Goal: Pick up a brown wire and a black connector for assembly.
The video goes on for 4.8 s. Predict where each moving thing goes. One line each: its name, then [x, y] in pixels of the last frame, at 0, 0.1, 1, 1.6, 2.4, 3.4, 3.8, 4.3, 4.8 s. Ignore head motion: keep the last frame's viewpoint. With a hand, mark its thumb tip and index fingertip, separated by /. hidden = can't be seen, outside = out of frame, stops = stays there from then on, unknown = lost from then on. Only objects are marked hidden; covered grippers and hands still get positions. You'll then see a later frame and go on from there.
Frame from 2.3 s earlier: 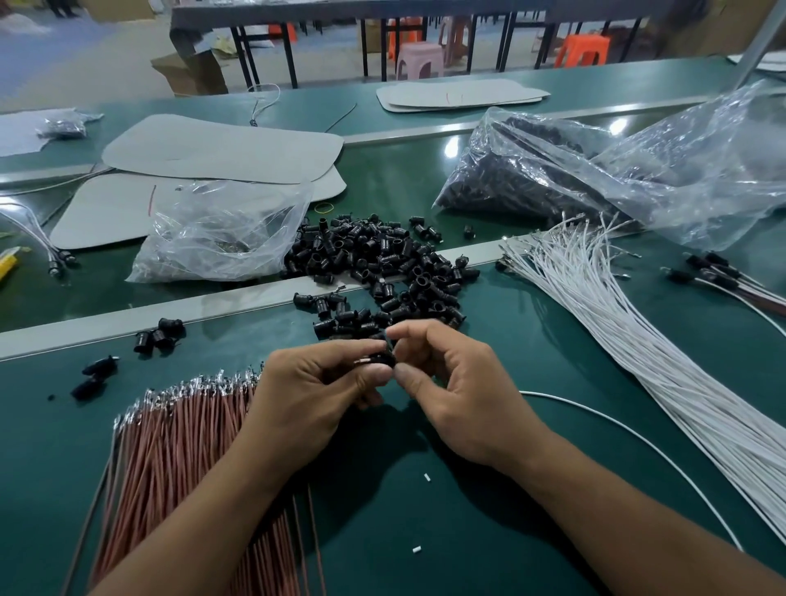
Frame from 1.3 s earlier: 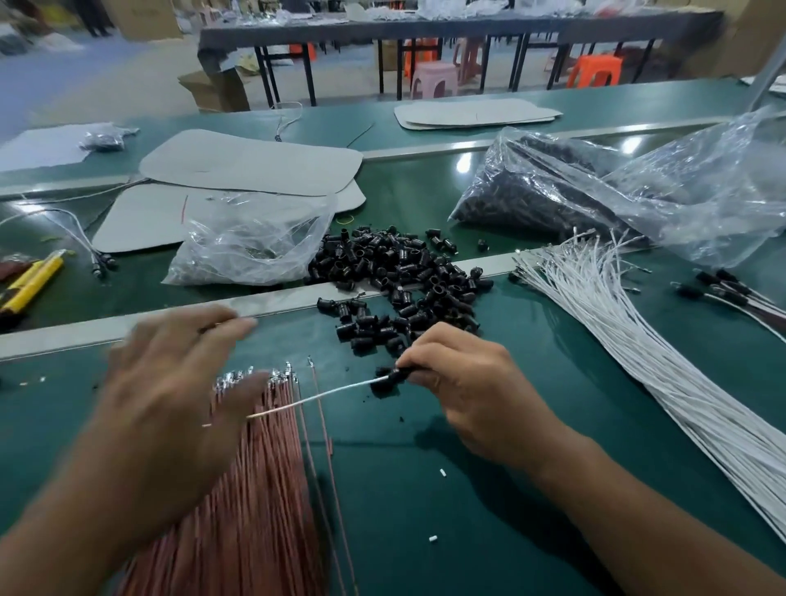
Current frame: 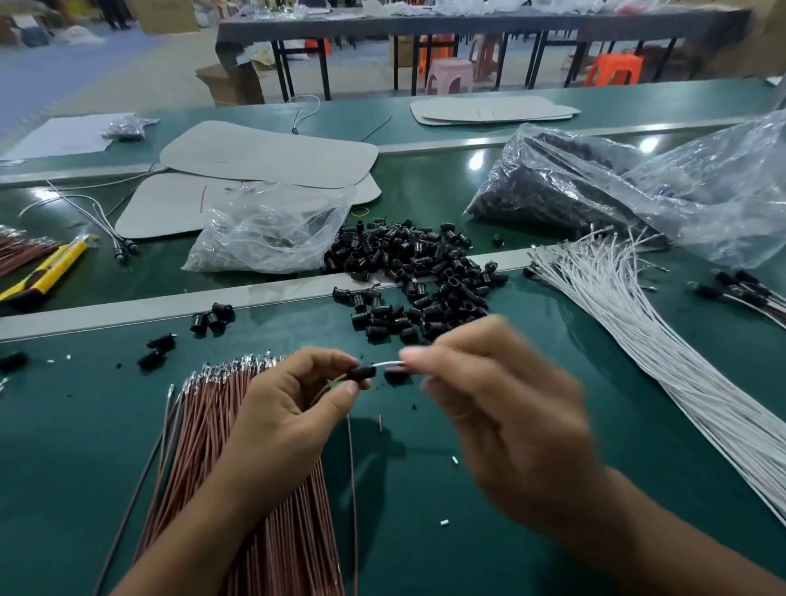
black plastic connector: [361, 372] [367, 380] [356, 377] [370, 380] [379, 388] [381, 392] [376, 395] [429, 354] hidden
white wire: [391, 364] [441, 383] [416, 396] [406, 389] [400, 383] [441, 395] [417, 403] [345, 348] [174, 467]
brown wire: [441, 364] [452, 350] [406, 348] [392, 381] [401, 381] [401, 393] [417, 402] [344, 360] hidden
left hand: [356, 393]/[365, 372] [362, 398]/[369, 377] [339, 384]/[359, 370] [357, 394]/[373, 377] [367, 403]/[381, 380] [367, 405]/[386, 373] [358, 401]/[372, 357] [263, 360]/[288, 331] [408, 395]/[416, 372]
right hand: [432, 357]/[412, 337] [476, 321]/[457, 309] [445, 350]/[431, 343] [424, 383]/[406, 378] [408, 372]/[404, 367] [399, 392]/[391, 371] [388, 402]/[379, 377] [429, 360]/[423, 350] [392, 390]/[388, 377]

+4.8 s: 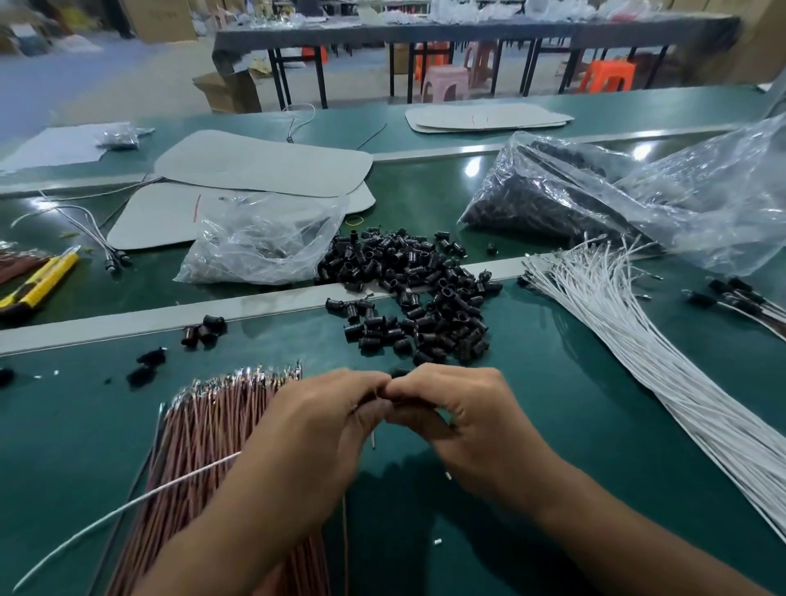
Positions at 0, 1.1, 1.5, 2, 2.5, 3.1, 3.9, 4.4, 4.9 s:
black plastic connector: hidden [342, 412] [356, 417] [355, 415] [315, 418] [314, 420] [319, 422] [324, 418] [324, 402]
white wire: [160, 489] [193, 512] [200, 522] [203, 524] [380, 380] [373, 390] [181, 562] [184, 550] [188, 543]
brown wire: hidden hidden hidden hidden [396, 375] [379, 389] [367, 400] hidden hidden
left hand: [401, 410]/[409, 385] [367, 415]/[374, 403] [377, 431]/[386, 377] [371, 429]/[381, 369] [356, 411]/[365, 396] [355, 405]/[359, 421] [362, 408]/[364, 419] [360, 402]/[366, 415] [351, 382]/[359, 409]
right hand: [385, 404]/[381, 391] [411, 395]/[406, 397] [381, 417]/[375, 397] [379, 416]/[381, 420] [412, 373]/[409, 382] [397, 383]/[396, 392] [386, 393]/[388, 405] [341, 285]/[340, 296] [272, 246]/[277, 262]

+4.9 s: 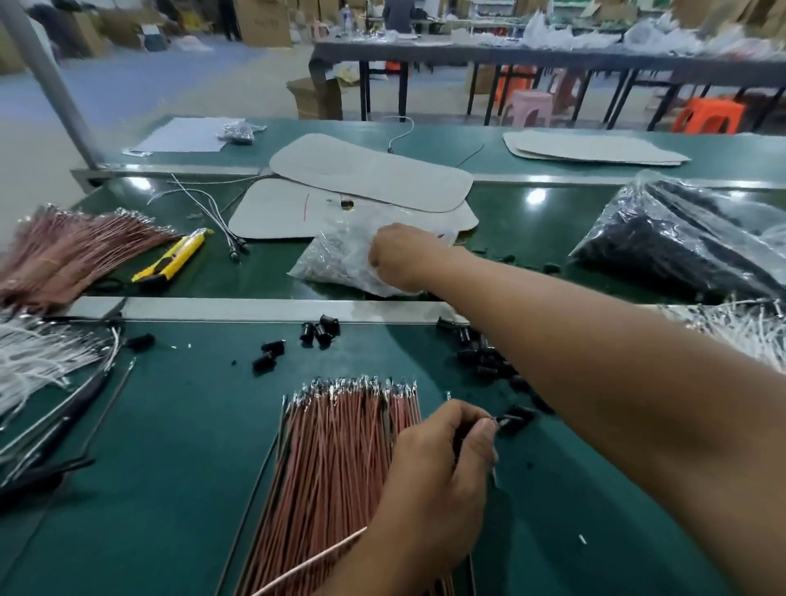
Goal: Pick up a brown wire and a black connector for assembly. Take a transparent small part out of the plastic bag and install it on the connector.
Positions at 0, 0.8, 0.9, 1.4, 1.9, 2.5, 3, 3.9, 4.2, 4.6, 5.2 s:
black plastic connector: [462, 433] [449, 447] [453, 450] [462, 455] [458, 452] [465, 460] [463, 464] hidden hidden hidden hidden
white wire: [325, 553] [303, 564] [310, 563] [317, 566] [303, 575] [299, 580] [308, 584] outside outside outside outside
brown wire: hidden outside outside [321, 592] [321, 589] [322, 589] [329, 595] hidden hidden hidden hidden
small transparent bulb: hidden [501, 429] [508, 436] [511, 439] [508, 436] [511, 437] [515, 434] [521, 413] [521, 417] [531, 427] [518, 422]
left hand: [493, 418]/[500, 449] [487, 430]/[500, 445] [492, 432]/[505, 447] [501, 440]/[511, 442] [498, 436]/[506, 438] [501, 441]/[514, 430] [514, 444]/[526, 435] [521, 442]/[521, 432] [517, 443]/[525, 439] [520, 448]/[526, 455] [512, 443]/[517, 443]
right hand: [387, 257]/[390, 273] [505, 428]/[498, 407] [509, 432]/[507, 419] [519, 430]/[507, 424] [512, 435]/[507, 421] [515, 432]/[514, 424] [520, 430]/[511, 400] [508, 432]/[508, 435] [511, 439]/[508, 439] [515, 449]/[516, 456] [510, 444]/[506, 446]

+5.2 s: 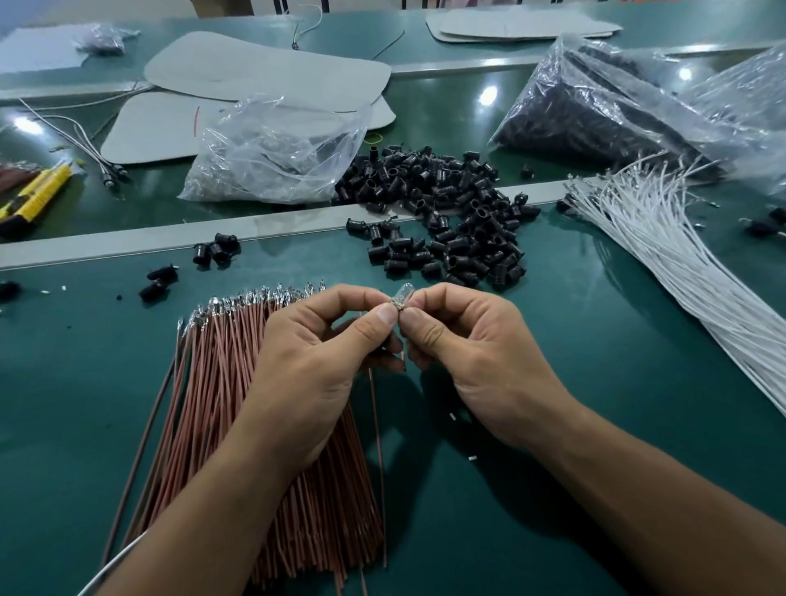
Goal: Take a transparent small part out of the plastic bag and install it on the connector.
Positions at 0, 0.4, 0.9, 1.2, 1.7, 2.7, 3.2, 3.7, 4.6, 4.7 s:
black plastic connector: hidden hidden [371, 347] [374, 336] [378, 336] [387, 342] [388, 347] [382, 354] hidden hidden
white wire: [123, 553] [131, 534] [105, 569] [367, 375] [365, 386] [354, 427] [336, 442] [346, 416] [101, 546] [100, 546]
brown wire: hidden hidden hidden hidden [368, 386] [307, 483] [304, 488] [305, 499] [284, 505] [283, 506]
small transparent bulb: [403, 294] [409, 302] [389, 291] [387, 282] [389, 280] [386, 289] [385, 298] [400, 300] [437, 311] [429, 311]
left hand: [395, 314]/[401, 313] [398, 318]/[404, 319] [385, 310]/[396, 316] [379, 303]/[391, 301] [385, 308]/[392, 300] [385, 316]/[387, 311] [390, 323]/[388, 288] [393, 325]/[390, 302] [400, 336]/[403, 335] [396, 333]/[399, 337]
right hand: [400, 318]/[397, 321] [399, 322]/[396, 332] [389, 336]/[392, 303] [384, 325]/[381, 319] [392, 307]/[391, 316] [389, 313]/[403, 304] [391, 322]/[390, 258] [400, 310]/[402, 294] [441, 310]/[451, 310] [433, 314]/[435, 288]

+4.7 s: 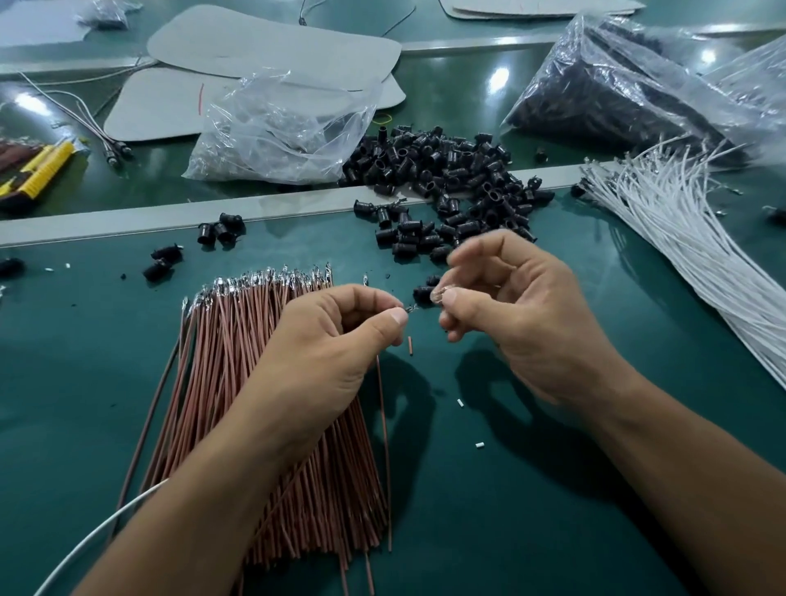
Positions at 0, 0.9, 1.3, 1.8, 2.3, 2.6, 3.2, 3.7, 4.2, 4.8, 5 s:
white wire: [104, 524] [111, 515] [105, 517] [95, 525] [87, 533] [83, 532] [87, 527] [87, 528] [98, 520] [95, 524] [95, 525]
small transparent bulb: [440, 295] [416, 302] [417, 304] [416, 305] [411, 311] [409, 311] [415, 309] [412, 314] [409, 324] [414, 314] [414, 312]
left hand: [405, 317]/[407, 321] [407, 311]/[417, 329] [407, 313]/[423, 333] [399, 311]/[407, 335] [397, 315]/[408, 339] [409, 334]/[414, 337] [404, 326]/[411, 338] [405, 329]/[415, 341] [410, 333]/[417, 346] [402, 324]/[412, 329] [403, 327]/[413, 330]
right hand: [444, 298]/[447, 271] [426, 313]/[419, 295] [424, 317]/[417, 299] [423, 319]/[417, 302] [418, 318]/[411, 305] [417, 315]/[410, 306] [423, 313]/[413, 299] [421, 318]/[411, 306] [416, 324]/[406, 318] [423, 315]/[414, 307] [422, 315]/[415, 306]

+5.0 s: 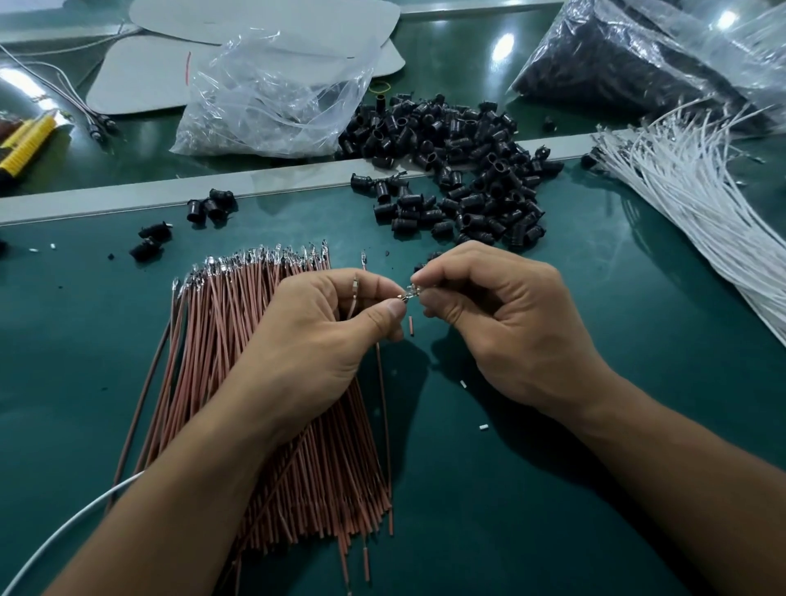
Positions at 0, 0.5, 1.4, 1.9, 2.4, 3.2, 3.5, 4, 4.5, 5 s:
white wire: [80, 512] [79, 512] [79, 515] [83, 513] [80, 515] [88, 510] [87, 511] [71, 526] [91, 513] [86, 522]
small transparent bulb: [414, 290] [411, 296] [409, 295] [407, 296] [408, 293] [407, 297] [403, 303] [404, 297] [408, 293] [413, 293]
left hand: [402, 306]/[413, 308] [405, 306]/[413, 311] [404, 308]/[413, 310] [405, 306]/[416, 310] [400, 305]/[412, 305] [399, 306]/[407, 306] [400, 308]/[408, 311] [401, 308]/[413, 305] [401, 301]/[415, 303] [405, 287]/[413, 304]

